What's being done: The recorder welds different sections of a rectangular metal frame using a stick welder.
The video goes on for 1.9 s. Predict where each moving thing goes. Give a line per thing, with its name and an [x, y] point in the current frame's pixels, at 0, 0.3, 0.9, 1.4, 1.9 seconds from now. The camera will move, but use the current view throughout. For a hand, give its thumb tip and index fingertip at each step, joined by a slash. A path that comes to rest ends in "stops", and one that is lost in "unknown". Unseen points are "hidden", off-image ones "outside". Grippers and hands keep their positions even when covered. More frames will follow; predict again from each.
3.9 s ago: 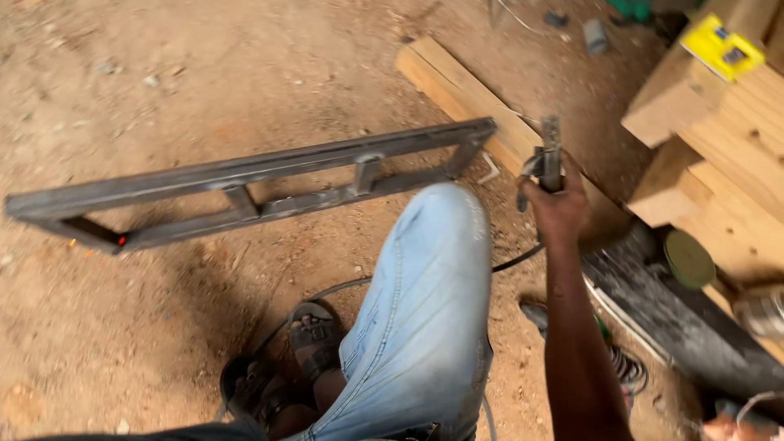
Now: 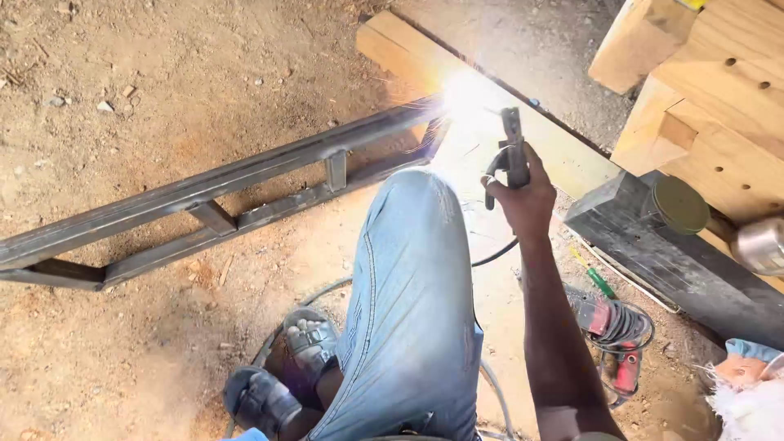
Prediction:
welding electrode holder: [513, 159] [534, 197] [517, 282] [517, 282] hidden
dark rectangular metal frame: [245, 196] [245, 196] [245, 196] [245, 196] [257, 177]
right hand: [488, 178]/[522, 140] [522, 201]/[538, 182] [440, 265]/[451, 251] [359, 206]/[361, 203] [107, 181]/[104, 179]

